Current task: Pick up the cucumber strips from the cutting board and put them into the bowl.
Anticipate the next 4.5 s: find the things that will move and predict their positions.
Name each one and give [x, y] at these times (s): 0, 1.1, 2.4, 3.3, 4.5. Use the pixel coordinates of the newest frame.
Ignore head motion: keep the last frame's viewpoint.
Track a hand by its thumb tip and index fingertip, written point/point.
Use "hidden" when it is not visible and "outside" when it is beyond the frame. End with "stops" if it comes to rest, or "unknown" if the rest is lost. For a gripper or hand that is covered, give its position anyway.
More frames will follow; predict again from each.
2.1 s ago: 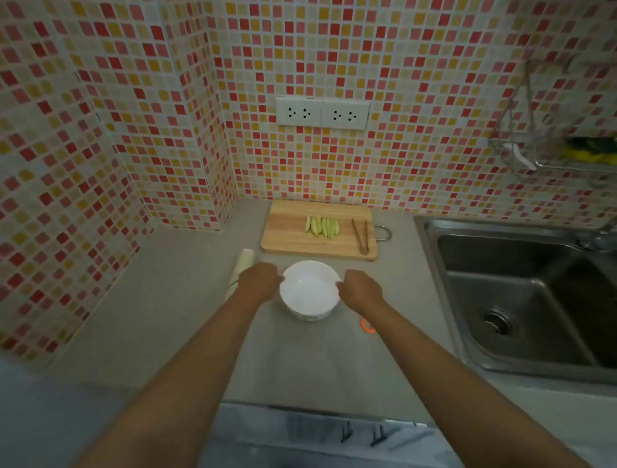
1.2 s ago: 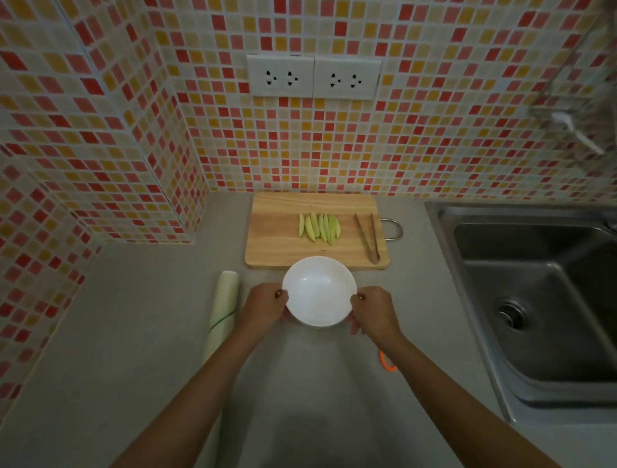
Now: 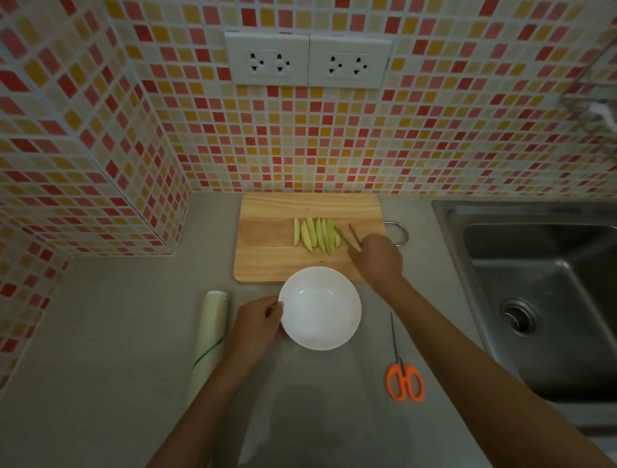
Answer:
metal tongs: [351, 239] [337, 305] [336, 305] [321, 240] [335, 285]
cucumber strip: [336, 234] [325, 288] [307, 332] stops
cucumber strip: [331, 235] [331, 235] [321, 292] [331, 319] [331, 319]
cucumber strip: [312, 232] [312, 232] [312, 232] [310, 225] [322, 312]
right hand: [351, 246]/[362, 255] [347, 322]/[359, 340] [345, 321]/[354, 335] [333, 253]/[331, 251] [339, 298]/[355, 311]

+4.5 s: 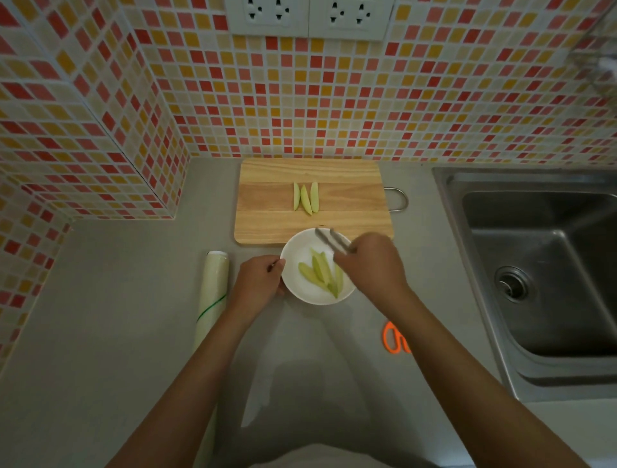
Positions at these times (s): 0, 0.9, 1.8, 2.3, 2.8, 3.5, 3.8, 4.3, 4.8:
metal tongs: [335, 242] [336, 258] [317, 202] [321, 278] [306, 201] [326, 253] [329, 283] [358, 194] [359, 193]
cucumber strip: [314, 197] [322, 241] [324, 270] hidden hidden hidden hidden hidden hidden
cucumber strip: [306, 200] [306, 200] [310, 195] [312, 266] [313, 271] hidden hidden hidden hidden
cucumber strip: [296, 196] [296, 196] [296, 196] [296, 196] [296, 195] [313, 244] [318, 268] hidden hidden
right hand: [338, 255]/[354, 266] [346, 274]/[359, 287] [323, 210]/[328, 214] [329, 290]/[337, 301] [310, 208]/[316, 212] [334, 269]/[340, 286] [328, 290]/[342, 295] [362, 205]/[367, 208] [351, 204]/[365, 205]

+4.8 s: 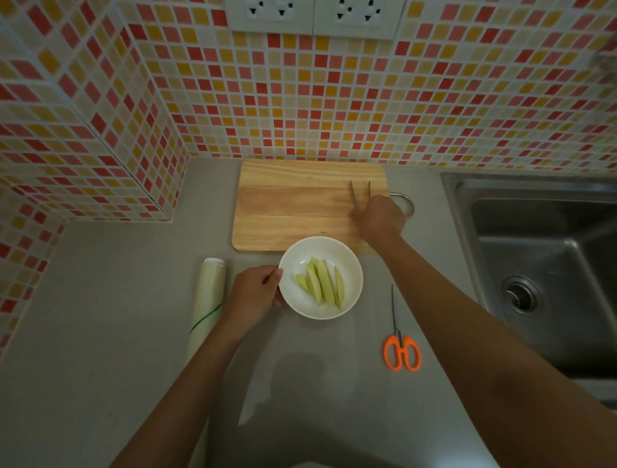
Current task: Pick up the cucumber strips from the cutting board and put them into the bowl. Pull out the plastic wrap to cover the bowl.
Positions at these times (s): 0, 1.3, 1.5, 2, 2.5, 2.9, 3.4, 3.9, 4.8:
white bowl: [320, 278] [322, 383] [323, 384] [319, 386] [338, 431] stops
metal tongs: [362, 200] [365, 221] stops
roll of plastic wrap: [202, 334] [202, 334] [202, 334] [202, 334] [202, 334] [208, 338] [234, 314] [300, 306] [308, 314]
left hand: [277, 269]/[286, 287] [274, 320]/[284, 336] [277, 319]/[288, 331] [276, 315]/[282, 323] [210, 334]/[191, 315] [209, 339]/[192, 341] [230, 319]/[224, 320] [295, 297]/[291, 303] [303, 308]/[303, 314]
right hand: [354, 211]/[369, 212] [370, 322]/[368, 344] [370, 320]/[368, 344] [368, 321]/[363, 342] [377, 311]/[380, 302] [372, 333]/[367, 326] [327, 330]/[327, 330] [309, 309]/[318, 320] [351, 303]/[350, 326]

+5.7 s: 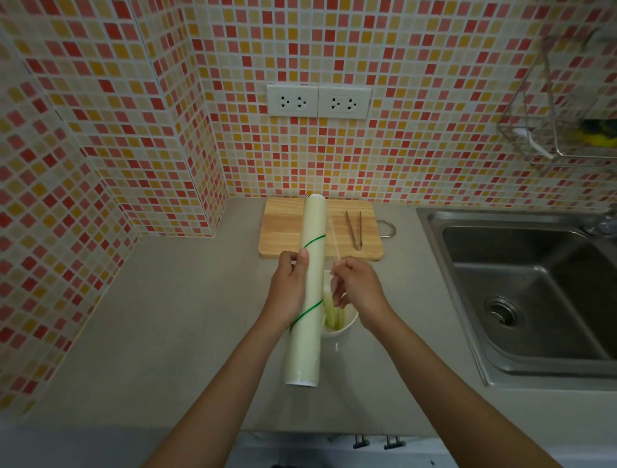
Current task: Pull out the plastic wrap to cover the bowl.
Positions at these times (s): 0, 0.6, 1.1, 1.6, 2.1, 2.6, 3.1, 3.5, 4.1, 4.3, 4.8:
roll of plastic wrap: [309, 285] [304, 262] [305, 260] [316, 280] [315, 287] [310, 289] [303, 296] [297, 299] [288, 302] [284, 300] [281, 301]
left hand: [304, 248]/[305, 263] [297, 228]/[298, 241] [296, 224]/[301, 242] [318, 243]/[316, 259] [325, 258]/[323, 274] [320, 264]/[320, 273] [322, 269]/[313, 277] [312, 273]/[303, 277] [314, 282]/[295, 281] [300, 281]/[288, 274] [289, 277]/[289, 275]
right hand: [337, 260]/[333, 276] [316, 284]/[321, 310] [328, 290]/[327, 312] [344, 243]/[336, 261] [353, 251]/[345, 265] [368, 257]/[358, 259] [370, 264]/[363, 268] [375, 271]/[368, 275] [377, 276]/[370, 279] [378, 277]/[372, 279] [380, 278]/[375, 281]

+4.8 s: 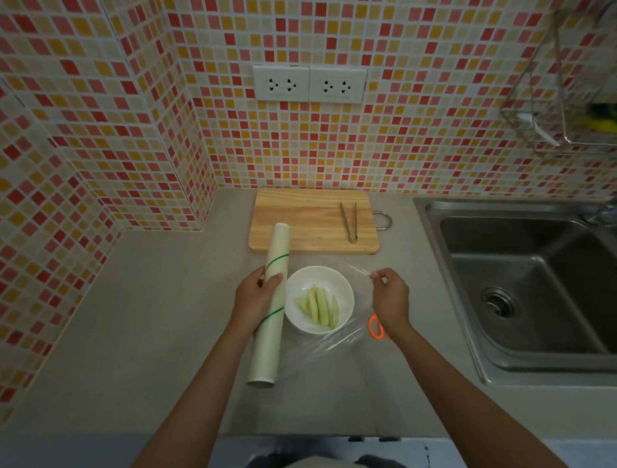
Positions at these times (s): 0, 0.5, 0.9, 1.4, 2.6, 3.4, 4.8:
roll of plastic wrap: [272, 300] [270, 303] [271, 303] [271, 303] [272, 301] [266, 304] [258, 303]
left hand: [280, 275]/[280, 272] [285, 278]/[277, 275] [281, 276]/[274, 272] [280, 277]/[273, 273] [281, 278]/[278, 274] [280, 280]/[274, 278] [257, 277]/[265, 279]
right hand: [376, 274]/[370, 277] [374, 273]/[370, 278] [369, 278]/[366, 282] [363, 282]/[360, 284] [347, 272]/[335, 269] stops

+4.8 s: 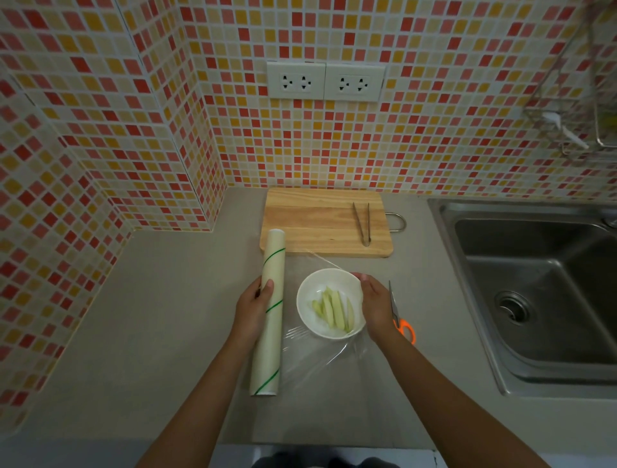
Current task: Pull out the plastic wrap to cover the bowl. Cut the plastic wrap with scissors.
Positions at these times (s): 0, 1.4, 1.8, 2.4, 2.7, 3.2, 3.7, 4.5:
orange-handled scissors: [399, 320] [401, 325] [399, 333] [332, 442] [284, 465] [274, 426] [278, 417] [275, 380]
right hand: [364, 281]/[349, 278] [395, 328]/[406, 327] [393, 322]/[404, 346] [324, 409]/[335, 451] [289, 427]/outside [282, 387]/[283, 436] [285, 388]/[297, 429] [283, 350]/[288, 393]

